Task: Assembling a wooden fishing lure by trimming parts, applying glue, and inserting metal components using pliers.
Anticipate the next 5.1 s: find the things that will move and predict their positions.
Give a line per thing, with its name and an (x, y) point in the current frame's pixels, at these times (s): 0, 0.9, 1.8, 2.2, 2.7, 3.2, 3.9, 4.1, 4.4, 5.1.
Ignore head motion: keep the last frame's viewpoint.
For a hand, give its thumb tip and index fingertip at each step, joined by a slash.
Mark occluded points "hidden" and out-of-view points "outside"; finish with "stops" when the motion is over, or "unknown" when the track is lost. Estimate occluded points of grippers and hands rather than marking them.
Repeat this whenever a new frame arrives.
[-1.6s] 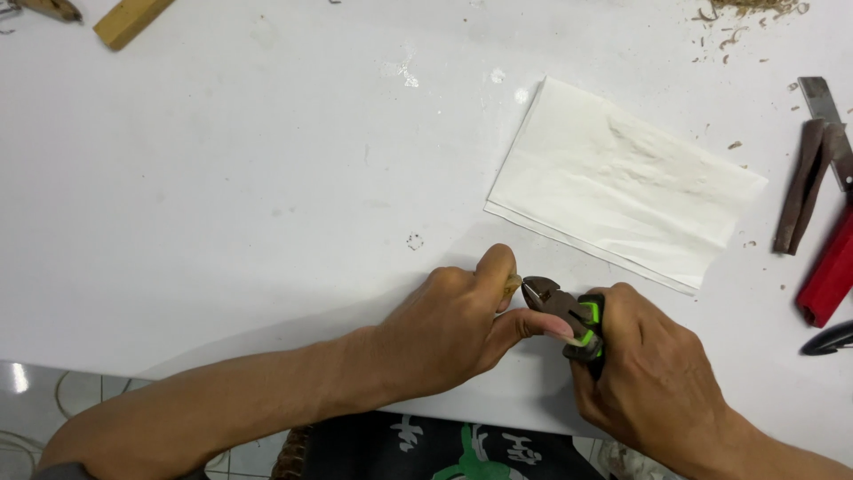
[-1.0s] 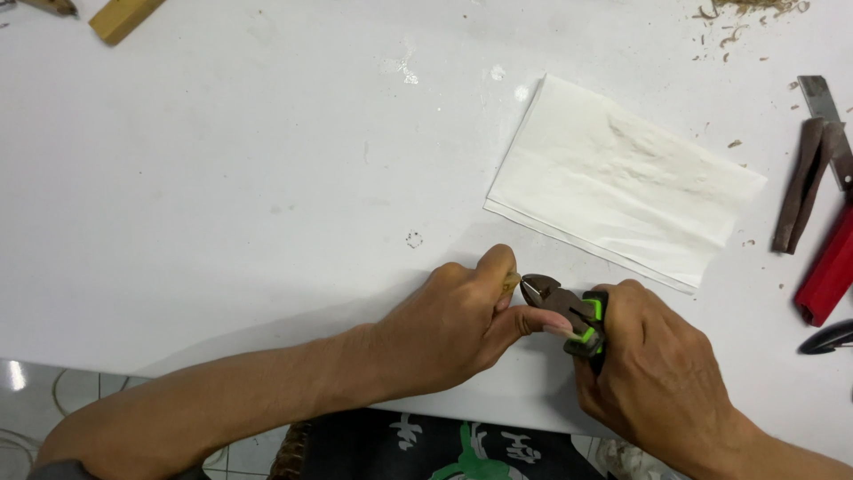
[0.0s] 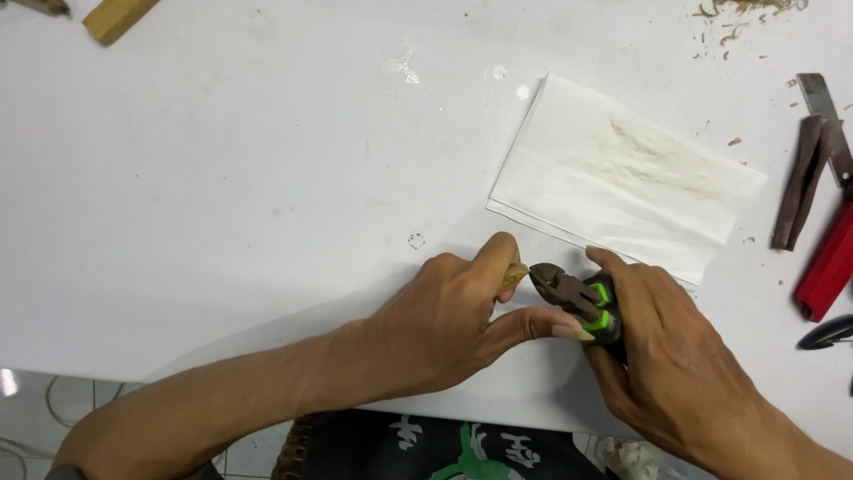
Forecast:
carved wooden lure body: (513, 276) (509, 280) (513, 283) (515, 281) (459, 271) (457, 308) (464, 225) (475, 223) (478, 230) (521, 257)
green and black cutting pliers: (589, 304) (599, 304) (599, 312) (598, 309) (554, 290) (550, 284) (549, 294) stops
white glue bottle: hidden hidden hidden hidden outside outside outside outside outside (789, 318)
left hand: (562, 341)/(495, 300) (566, 345)/(496, 307) (562, 344)/(499, 309) (560, 347)/(501, 303) (394, 133)/(496, 249) (407, 149)/(501, 310) (481, 152)/(471, 199) (483, 158)/(474, 194) (500, 175)/(501, 201) (527, 234)/(536, 218)
right hand: (587, 332)/(588, 253) (600, 339)/(595, 244) (599, 345)/(590, 264) (603, 345)/(593, 255) (538, 336)/(575, 267) (534, 334)/(562, 274) outside outside outside (619, 282)/(640, 235)

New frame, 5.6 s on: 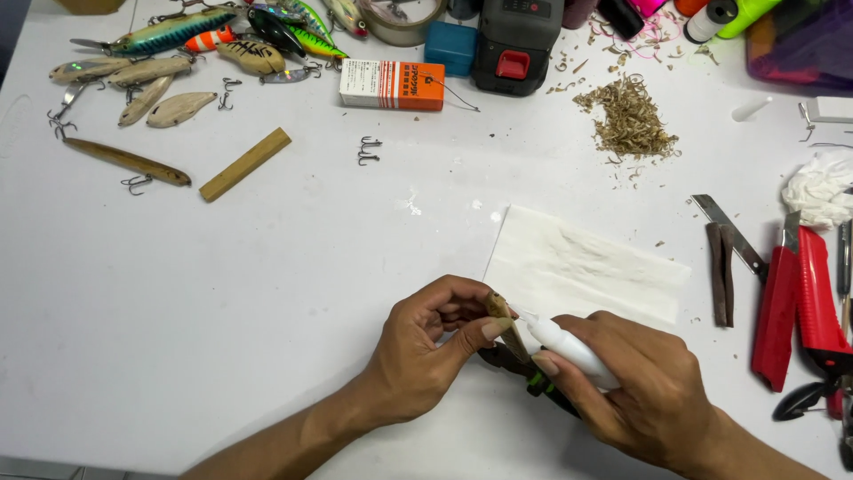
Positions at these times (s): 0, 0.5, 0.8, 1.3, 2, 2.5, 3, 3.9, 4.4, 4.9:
carved wooden lure body: (509, 329) (505, 334) (505, 335) (505, 337) (505, 334) (504, 334) (504, 335) (511, 381) (504, 393) (504, 396)
white glue bottle: (573, 351) (548, 352) (546, 352) (545, 354) (538, 353) (537, 353) (534, 352) (547, 353) stops
left hand: (501, 323)/(500, 308) (498, 330)/(496, 311) (499, 331)/(496, 308) (496, 330)/(497, 311) (496, 331)/(499, 310) (495, 331)/(500, 311) (496, 331)/(499, 310) (500, 352)/(515, 341) (496, 358)/(517, 352) (498, 359)/(518, 353)
right hand: (544, 360)/(559, 324) (537, 360)/(552, 324) (535, 358)/(549, 324) (539, 361)/(549, 326) (537, 360)/(547, 328) (535, 361)/(546, 329) (533, 359)/(542, 330) (547, 364)/(557, 328) (553, 368)/(561, 330) (557, 370)/(564, 330)

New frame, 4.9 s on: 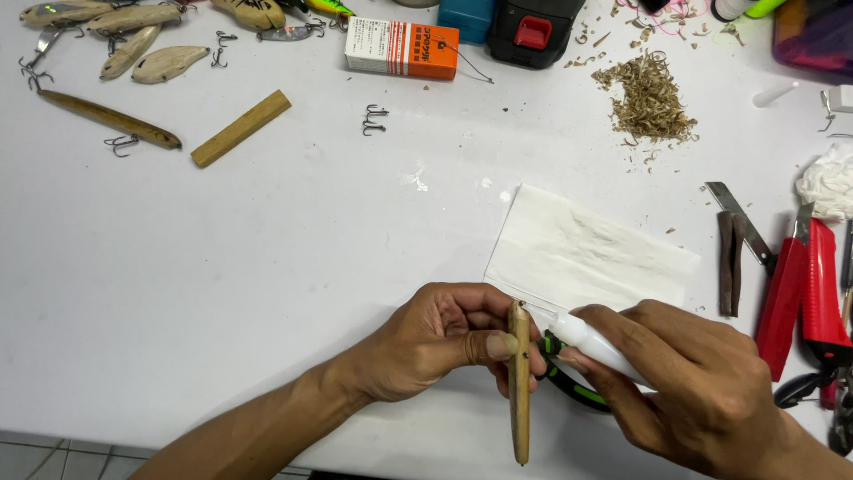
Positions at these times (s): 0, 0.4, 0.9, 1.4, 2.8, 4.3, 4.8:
carved wooden lure body: (520, 381) (520, 382) (517, 384) (518, 368) (501, 303) stops
white glue bottle: (596, 345) (597, 346) (613, 346) (680, 284) (837, 130) (811, 133) (811, 133)
left hand: (516, 344)/(535, 337) (516, 344)/(535, 337) (514, 345)/(538, 341) (513, 337)/(533, 331) (492, 284)/(503, 268) (495, 275)/(506, 258) (494, 275)/(505, 260)
right hand: (576, 357)/(585, 316) (576, 358)/(589, 315) (578, 358)/(587, 317) (659, 282)/(667, 278) (812, 121)/(837, 157) outside unknown

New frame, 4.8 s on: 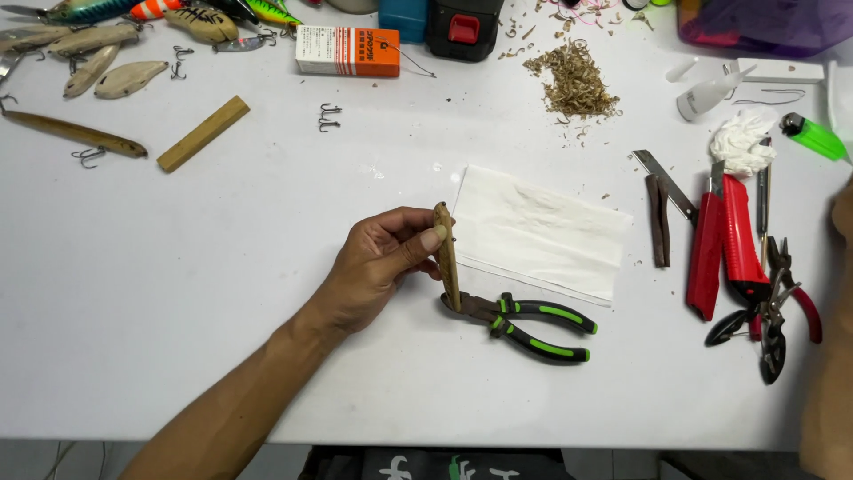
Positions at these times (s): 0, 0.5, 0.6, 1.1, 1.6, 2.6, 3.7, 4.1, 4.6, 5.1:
carved wooden lure body: (448, 257) (448, 257) (449, 259) (448, 265) (460, 298) (456, 299) (460, 302) (461, 306) (457, 293) (455, 286)
crumpled white tissue: (741, 143) (741, 143) (741, 143) (795, 170) (629, 225) (527, 265) (523, 265) (530, 251) (532, 252) (529, 259)
left hand: (440, 234)/(452, 223) (440, 236)/(452, 227) (441, 237)/(453, 227) (442, 241)/(457, 232) (461, 275)/(479, 264) (468, 285)/(479, 277) (470, 286)/(479, 285) (466, 285)/(486, 271) (456, 268)/(475, 258) (449, 257)/(469, 248)

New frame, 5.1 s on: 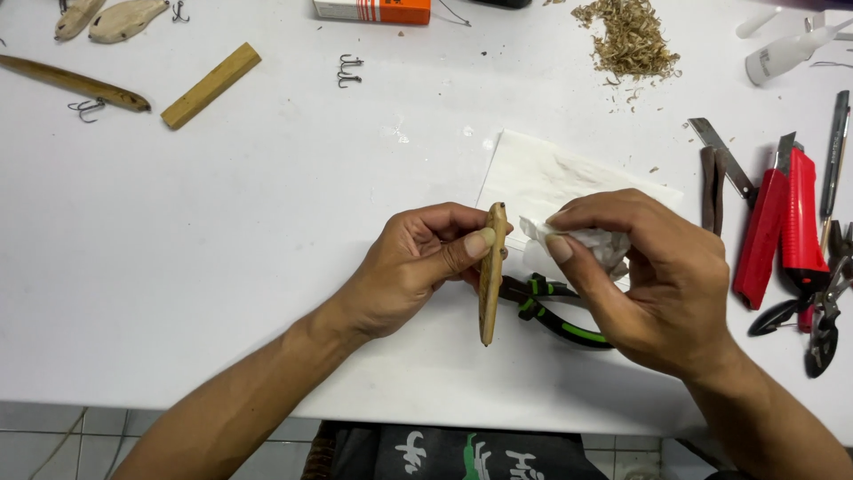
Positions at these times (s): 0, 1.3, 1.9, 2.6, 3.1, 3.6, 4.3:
carved wooden lure body: (492, 273) (454, 219) (442, 196) (469, 199) (506, 197) (524, 194) (524, 194)
crumpled white tissue: (584, 248) hidden hidden outside stops
left hand: (486, 240)/(506, 230) (442, 186)/(446, 187) (422, 172)/(423, 172) (449, 191)/(446, 194) (467, 209)/(466, 228) (474, 200)/(467, 202) (514, 218)/(524, 157)

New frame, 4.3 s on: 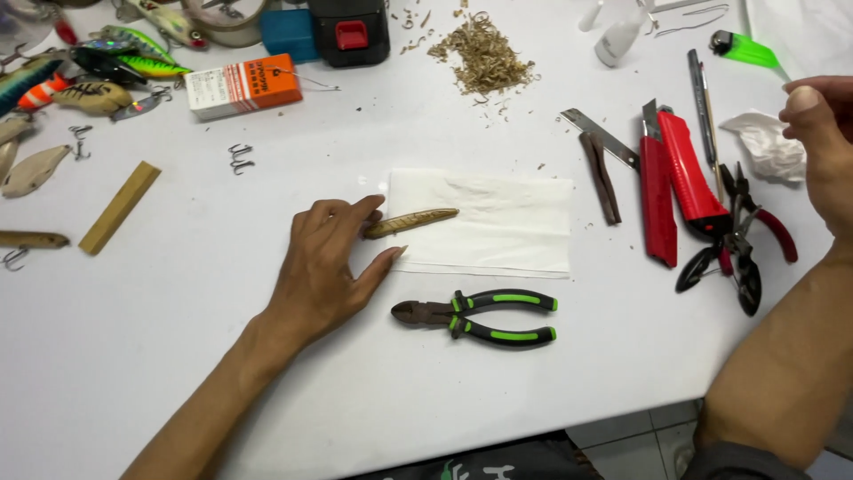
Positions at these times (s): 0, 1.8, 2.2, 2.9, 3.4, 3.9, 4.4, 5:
black split ring pliers: (730, 247) hidden (503, 222) (446, 296) (434, 305) (429, 319) (434, 320) (437, 321)
metal treble hook: (243, 167) (258, 175) (257, 172) (373, 244) (385, 255) (387, 268) (394, 285) (395, 285)
left hand: (395, 253)/(381, 201) (229, 192)/(222, 180) (223, 182)/(223, 179) (346, 255)/(335, 267) (354, 269)/(354, 282) (358, 281)/(348, 289) (356, 300)/(352, 304) (363, 303)/(354, 307)

